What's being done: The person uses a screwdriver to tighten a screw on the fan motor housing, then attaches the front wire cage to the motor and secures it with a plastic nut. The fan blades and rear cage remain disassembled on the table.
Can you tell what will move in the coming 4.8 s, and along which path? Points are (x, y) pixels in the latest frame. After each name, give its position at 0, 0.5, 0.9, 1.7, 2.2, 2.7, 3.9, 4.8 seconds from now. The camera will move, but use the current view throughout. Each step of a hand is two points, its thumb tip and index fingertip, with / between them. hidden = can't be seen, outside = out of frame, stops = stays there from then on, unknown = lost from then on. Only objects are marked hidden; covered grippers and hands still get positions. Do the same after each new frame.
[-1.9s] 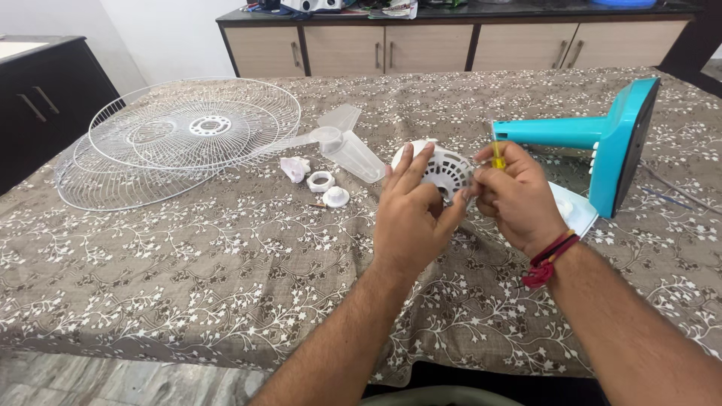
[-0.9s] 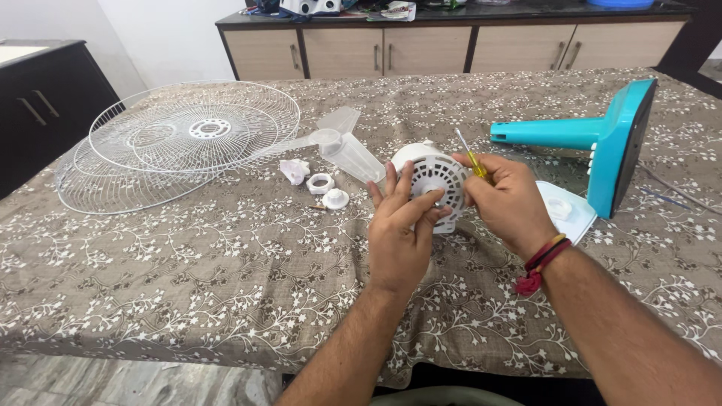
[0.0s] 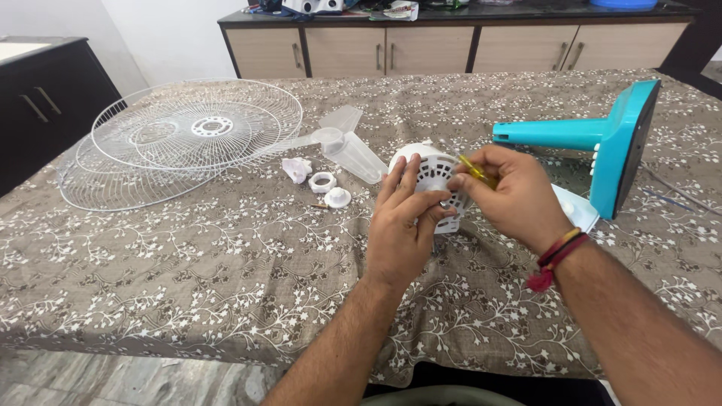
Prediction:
yellow-handled screwdriver: (472, 168) (448, 167) (445, 161) (442, 160) (451, 166) (446, 157) (477, 152) (477, 189)
left hand: (445, 206)/(446, 195) (448, 208)/(446, 194) (449, 209)/(447, 195) (444, 207)/(445, 196) (447, 207)/(447, 195) (454, 208)/(450, 198) stops
right hand: (459, 180)/(455, 175) (442, 184)/(447, 176) (439, 181)/(448, 173) (434, 172)/(445, 171) (444, 178)/(451, 173) (434, 175)/(453, 173) (451, 173)/(462, 163) (472, 193)/(482, 186)

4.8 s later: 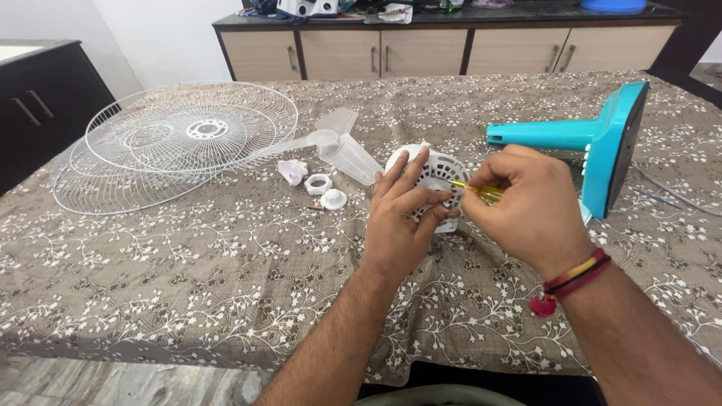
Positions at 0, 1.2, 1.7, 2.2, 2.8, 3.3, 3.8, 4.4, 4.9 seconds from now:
yellow-handled screwdriver: (472, 188) hidden hidden hidden hidden hidden (446, 176) stops
right hand: (466, 193)/(476, 186) (453, 185)/(470, 176) (453, 181)/(463, 171) (465, 189)/(473, 185) (436, 173)/(461, 171) (449, 188)/(461, 171) (461, 189)/(457, 174) (459, 177)/(464, 169) (454, 204)/(438, 167)

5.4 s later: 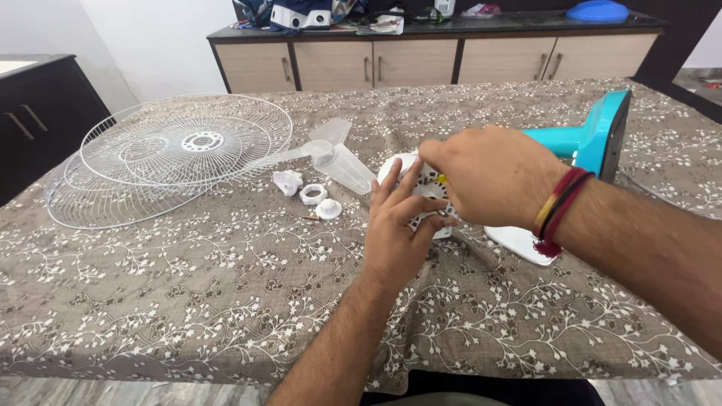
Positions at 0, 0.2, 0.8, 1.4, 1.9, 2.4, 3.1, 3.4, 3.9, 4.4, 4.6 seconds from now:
white fan motor housing: (420, 191) (419, 192) (421, 190) (420, 190) (421, 192) (419, 193) (418, 190) (417, 192) (426, 187) (402, 204) (394, 205)
yellow-handled screwdriver: (442, 179) (441, 178) (442, 179) hidden hidden hidden hidden hidden (482, 220) (428, 215) (423, 221)
left hand: (449, 217)/(445, 209) (451, 220)/(444, 209) (449, 219)/(443, 209) (454, 220)/(449, 205) (449, 221)/(443, 210) (443, 218)/(445, 208) (454, 220)/(446, 211) (455, 221)/(447, 212) (448, 220)/(447, 205) (385, 208)/(381, 178) (374, 219)/(375, 184)
right hand: (453, 191)/(446, 163) (457, 180)/(452, 165) (467, 184)/(459, 174) (455, 191)/(445, 173) (444, 186)/(467, 184) (465, 203)/(460, 186) (463, 203)/(461, 190) (457, 188)/(470, 187) (458, 195)/(462, 212) (411, 225)/(410, 229) (404, 236)/(400, 239)

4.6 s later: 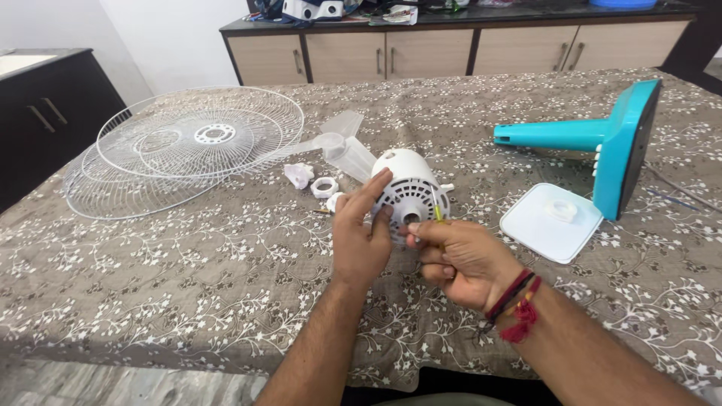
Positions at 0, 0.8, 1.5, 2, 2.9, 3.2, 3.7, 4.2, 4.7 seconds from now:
yellow-handled screwdriver: (438, 212) (454, 225) (458, 225) (443, 230) (449, 232) (445, 233) (448, 245) (445, 255) (444, 253)
left hand: (388, 209)/(389, 174) (406, 237)/(386, 165) (394, 237)/(385, 159) (395, 239)/(381, 161) (400, 234)/(357, 171) stops
right hand: (418, 227)/(413, 230) (442, 244)/(444, 254) (443, 240)/(454, 251) (440, 237)/(434, 245) (437, 242)/(432, 250) (439, 240)/(433, 254) (444, 253)/(446, 235) (439, 260)/(441, 239) (439, 257)/(443, 243)

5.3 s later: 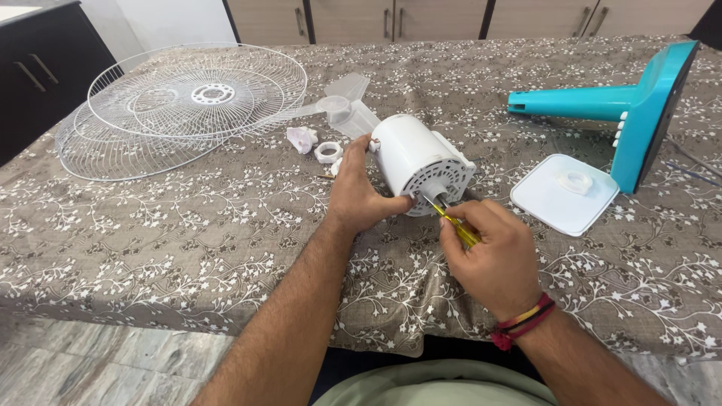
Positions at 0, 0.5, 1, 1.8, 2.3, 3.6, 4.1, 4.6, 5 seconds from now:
yellow-handled screwdriver: (450, 220) (450, 220) (446, 211) (443, 215) (442, 216) (444, 223) (443, 223) (433, 213) (433, 213)
right hand: (444, 221)/(450, 214) (445, 222)/(450, 216) (444, 217)/(447, 206) (453, 212)/(462, 215) (453, 223)/(458, 219) (445, 231)/(449, 222) (436, 231)/(447, 227) (436, 227)/(433, 212) (438, 224)/(440, 219)

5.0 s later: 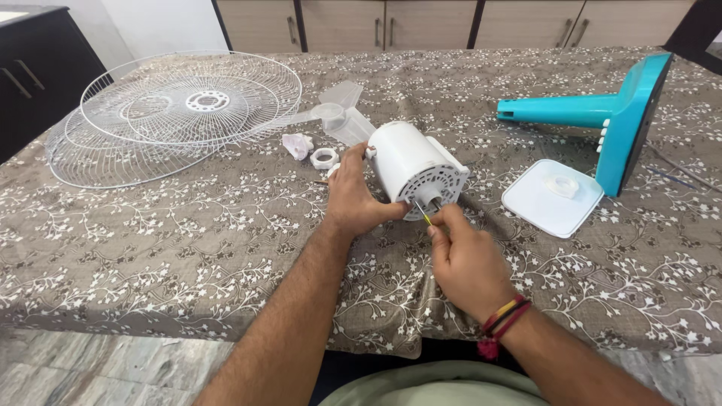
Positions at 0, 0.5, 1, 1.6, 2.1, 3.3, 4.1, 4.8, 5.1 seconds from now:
yellow-handled screwdriver: (428, 220) (438, 228) (428, 221) (438, 225) (429, 214) (478, 204) (448, 205) (463, 202) (460, 219)
left hand: (404, 209)/(363, 143) (403, 209)/(363, 142) (402, 209)/(364, 144) (405, 208)/(364, 143) (402, 209)/(364, 141) (403, 210)/(359, 137) (404, 211)/(389, 143) (410, 200)/(382, 140) (406, 204)/(395, 139)
right hand: (432, 230)/(434, 226) (433, 235)/(434, 223) (430, 233)/(421, 209) (432, 241)/(435, 223) (434, 239)/(409, 214) (463, 214)/(450, 206) (440, 213)/(430, 227) (460, 211)/(455, 200) (460, 227)/(459, 212)

